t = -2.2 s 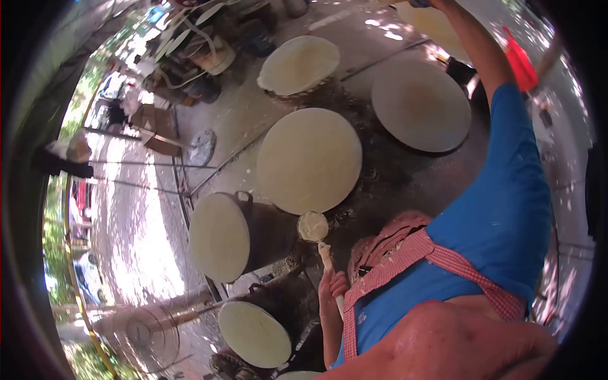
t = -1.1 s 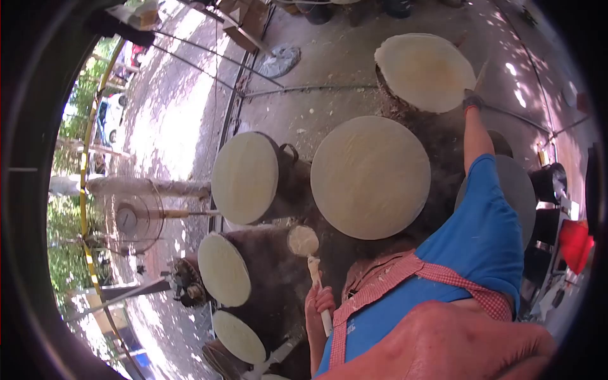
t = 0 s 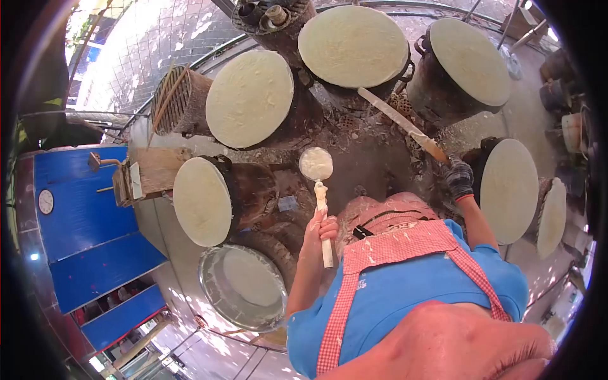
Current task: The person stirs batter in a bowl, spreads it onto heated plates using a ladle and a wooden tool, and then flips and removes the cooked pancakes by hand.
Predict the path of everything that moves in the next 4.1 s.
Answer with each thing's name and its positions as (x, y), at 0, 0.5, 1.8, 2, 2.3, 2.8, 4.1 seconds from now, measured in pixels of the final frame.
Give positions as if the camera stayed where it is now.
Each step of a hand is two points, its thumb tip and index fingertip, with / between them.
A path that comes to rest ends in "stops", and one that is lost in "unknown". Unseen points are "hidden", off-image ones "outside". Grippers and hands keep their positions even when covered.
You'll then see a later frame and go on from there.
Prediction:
metal ladle with pale handle: (320, 193) (330, 180) (302, 188) (302, 189) (305, 188) (309, 183) (257, 246)
long flat wooden spreader: (404, 123) (313, 103) (312, 92) (305, 74) (305, 51) (308, 71) hidden
thin round pancake: (353, 47) (353, 47) (353, 47) (353, 47) (353, 47) (353, 47) (181, 88)
left hand: (324, 208)/(326, 209) (333, 200)/(336, 191) (307, 207)/(309, 199) (308, 207)/(310, 199) (311, 207)/(312, 198) (314, 202)/(316, 194) (267, 254)/(271, 254)
right hand: (444, 164)/(450, 155) (366, 92)/(362, 82) (365, 83)/(362, 72) (363, 81)/(362, 69) (363, 72)/(365, 61) (368, 69)/(365, 61) (120, 80)/(121, 79)

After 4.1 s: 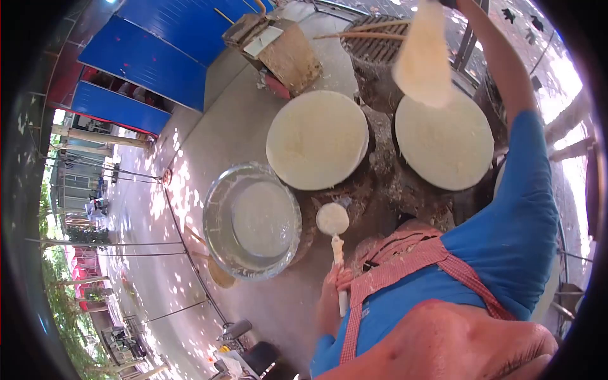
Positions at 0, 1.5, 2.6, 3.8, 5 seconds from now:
metal ladle with pale handle: (337, 245) (285, 285) (315, 217) (246, 251) (114, 278)
long flat wooden spreader: hidden (257, 182) hidden (262, 186) (147, 205)
thin round pancake: (423, 57) (393, 38) (393, 38) hidden hidden
thin round pancake: (316, 140) (316, 140) (338, 26) (381, 38) (381, 38)
left hand: (338, 260)/(342, 265) (292, 300)/(293, 304) (319, 234)/(324, 224) (258, 260)/(258, 258) (126, 283)/(127, 280)
right hand: outside (304, 181)/(302, 172) outside (281, 168)/(278, 163) (191, 213)/(188, 197)

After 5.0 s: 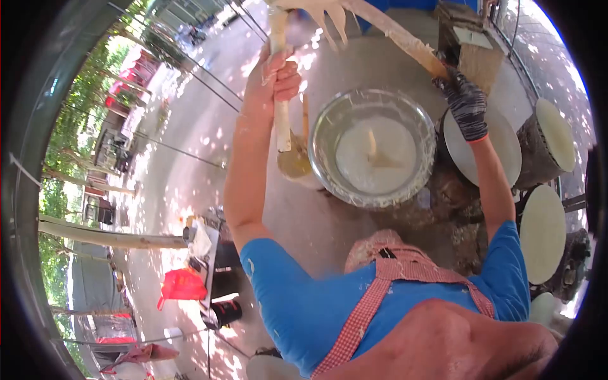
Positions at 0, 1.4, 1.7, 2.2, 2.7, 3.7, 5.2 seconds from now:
metal ladle with pale handle: (278, 33) (497, 128) (487, 118) (449, 126) (427, 141) (421, 151) (379, 201)
long flat wooden spreader: (394, 33) (514, 165) (529, 155) (510, 149) (498, 145) (507, 128) (472, 160)
left hand: (290, 52)/(290, 53) (494, 144)/(491, 140) (477, 130)/(483, 114) (433, 146)/(438, 129) (413, 162)/(418, 142) (416, 177)/(413, 158) (385, 225)/(379, 212)
right hand: (439, 86)/(444, 75) (509, 216)/(514, 209) (514, 201)/(512, 197) (504, 171)/(504, 174) (495, 179)/(495, 179) (511, 176)/(510, 163) (516, 176)/(514, 179)

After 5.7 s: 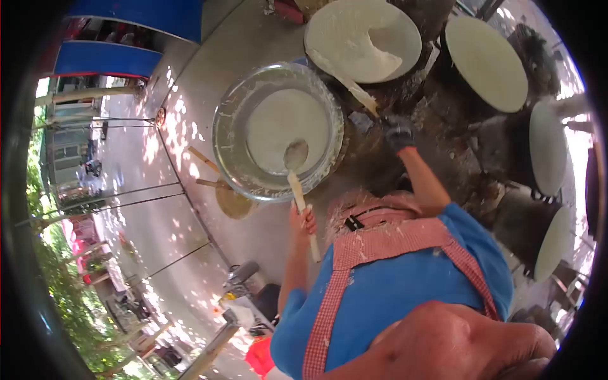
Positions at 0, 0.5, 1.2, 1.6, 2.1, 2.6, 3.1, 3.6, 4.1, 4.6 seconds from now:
metal ladle with pale handle: (295, 182) (273, 203) (311, 159) (320, 156) (305, 156) (313, 110) (370, 62) (314, 145) (289, 171) (265, 152)
long flat wooden spreader: (346, 82) (386, 75) (381, 80) (406, 20) (383, 47) (421, 41) (398, 65) (329, 78) (306, 137) (312, 140)
left hand: (309, 211)/(304, 205) (284, 233)/(286, 213) (314, 185)/(316, 175) (325, 178)/(329, 189) (307, 173)/(308, 184) (313, 126)/(316, 131) (378, 71)/(374, 77) (319, 155)/(323, 166) (296, 171)/(295, 173) (268, 159)/(270, 168)
right hand: (391, 123)/(392, 121) (404, 115)/(405, 112) (417, 103)/(416, 97) (414, 45)/(414, 47) (418, 86)/(413, 83) (440, 69)/(438, 62) (431, 101)/(430, 92) (391, 102)/(389, 95) (337, 139)/(340, 131) (353, 156)/(357, 146)

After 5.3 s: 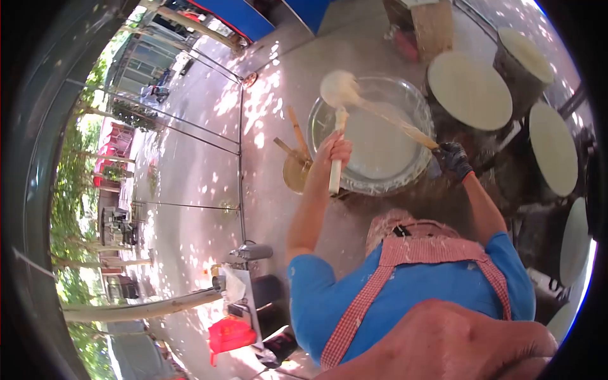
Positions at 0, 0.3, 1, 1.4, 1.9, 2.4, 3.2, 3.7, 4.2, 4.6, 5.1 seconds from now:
metal ladle with pale handle: (341, 118) (350, 109) (528, 202) hidden hidden (576, 204) (567, 205) (566, 205) (539, 215) (538, 214) (527, 216)
long flat wooden spreader: (397, 123) (413, 127) (514, 239) hidden (572, 284) (575, 277) (581, 251) (576, 242) (577, 243) (577, 244) (571, 260)
left hand: (334, 130)/(335, 138) (345, 141)/(351, 140) (523, 199)/(530, 206) (583, 249)/(584, 244) unknown
right hand: (435, 150)/(438, 146) (461, 168)/(460, 166) (503, 287)/(503, 288) (541, 329)/(544, 329) (561, 293)/(560, 292) (565, 279)/(563, 279) (565, 277)/(566, 276) (566, 277)/(566, 275) (572, 276)/(572, 272) (577, 272)/(577, 270) (567, 296)/(566, 295)

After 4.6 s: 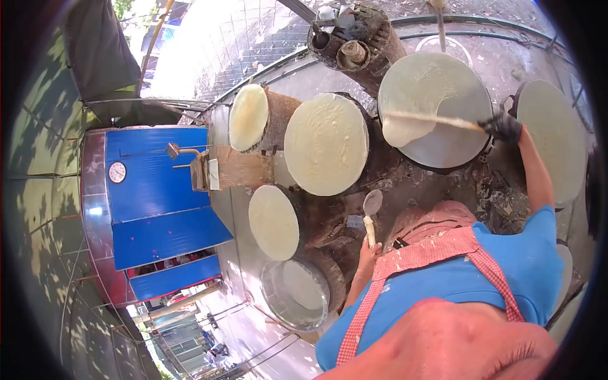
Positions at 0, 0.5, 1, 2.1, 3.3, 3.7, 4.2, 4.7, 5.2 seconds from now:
metal ladle with pale handle: (369, 224) (366, 238) (355, 240) (331, 253) (351, 232) (353, 216) (402, 147) (396, 201) (347, 251)
long flat wooden spreader: (434, 119) (462, 104) (513, 165) (417, 172) (461, 130) (477, 144) (485, 167) (435, 154) (404, 189)
left hand: (382, 244)/(374, 231) (380, 254)/(373, 247) (360, 258)/(357, 249) (328, 278)/(335, 261) (347, 247)/(354, 240) (348, 230)/(357, 221) (416, 161)/(410, 162) (392, 207)/(395, 210) (348, 252)/(347, 256)
right hand: (474, 114)/(472, 112) (508, 111)/(506, 113) (545, 220)/(540, 216) (435, 209)/(440, 203) (468, 176)/(467, 171) (487, 158)/(488, 150) (486, 200)/(490, 190) (453, 229)/(461, 222) (435, 236)/(438, 228)

